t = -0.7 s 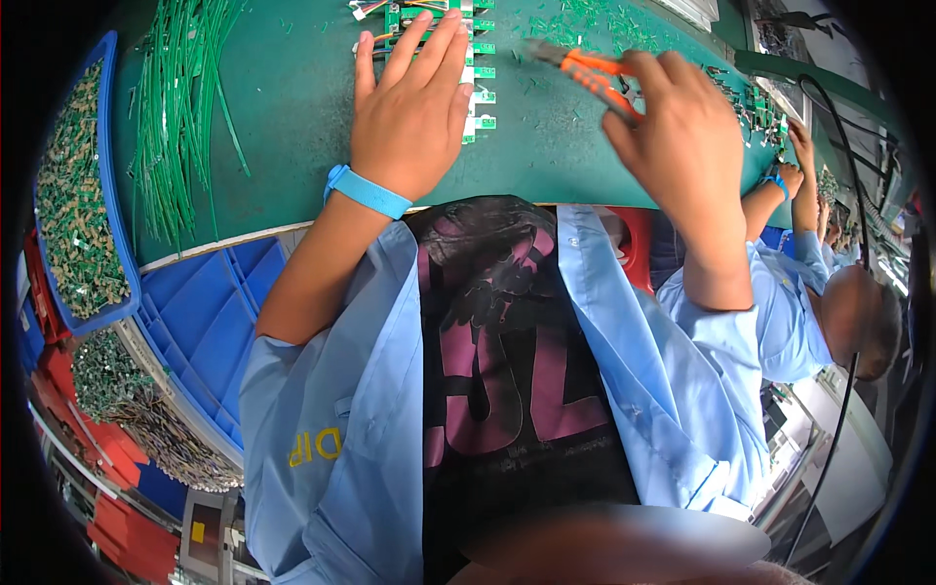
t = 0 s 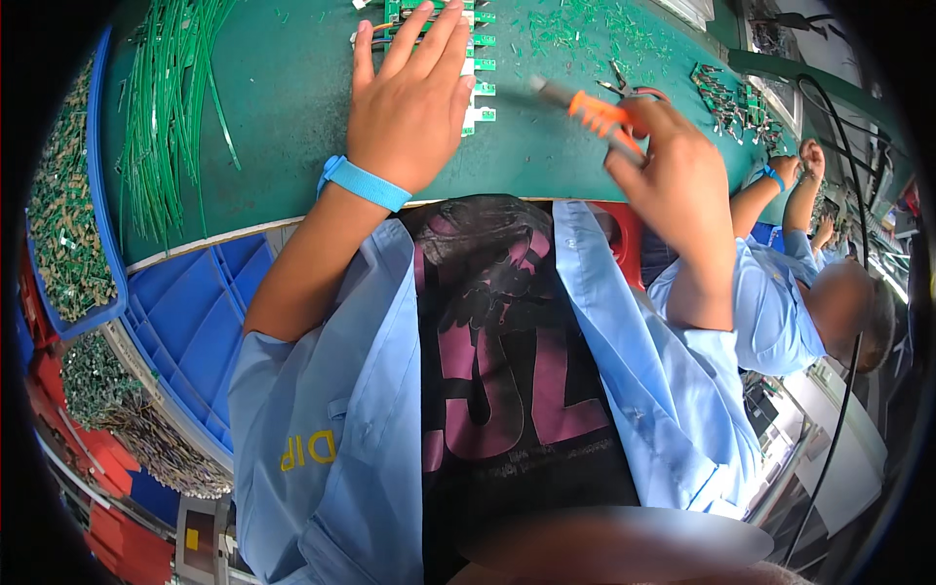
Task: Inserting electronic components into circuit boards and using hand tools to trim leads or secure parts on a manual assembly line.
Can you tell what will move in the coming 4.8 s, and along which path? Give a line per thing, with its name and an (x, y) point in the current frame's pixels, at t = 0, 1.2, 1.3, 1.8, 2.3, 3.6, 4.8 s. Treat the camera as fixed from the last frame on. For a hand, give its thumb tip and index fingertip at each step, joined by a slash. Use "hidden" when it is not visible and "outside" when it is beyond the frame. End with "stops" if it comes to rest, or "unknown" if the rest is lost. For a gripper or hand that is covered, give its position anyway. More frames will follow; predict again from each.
orange-handled cutting pliers: (592, 111) (523, 52) (538, 38) (523, 19) (522, 21) (650, 91) (650, 91)
green circuit board panel with wires: (436, 58) (433, 50) (432, 48) (435, 47) (436, 48) (387, 53) (469, 47)
left hand: (446, 66)/(461, 20) (484, 66)/(485, 6) (482, 67)/(481, 8) (480, 72)/(482, 12) (483, 73)/(484, 7) outside (479, 45)/outside
right hand: (625, 153)/(625, 116) (520, 74)/(511, 91) (534, 59)/(518, 79) (525, 27)/(502, 43) (519, 28)/(500, 46) (430, 162)/(442, 92) (525, 6)/outside

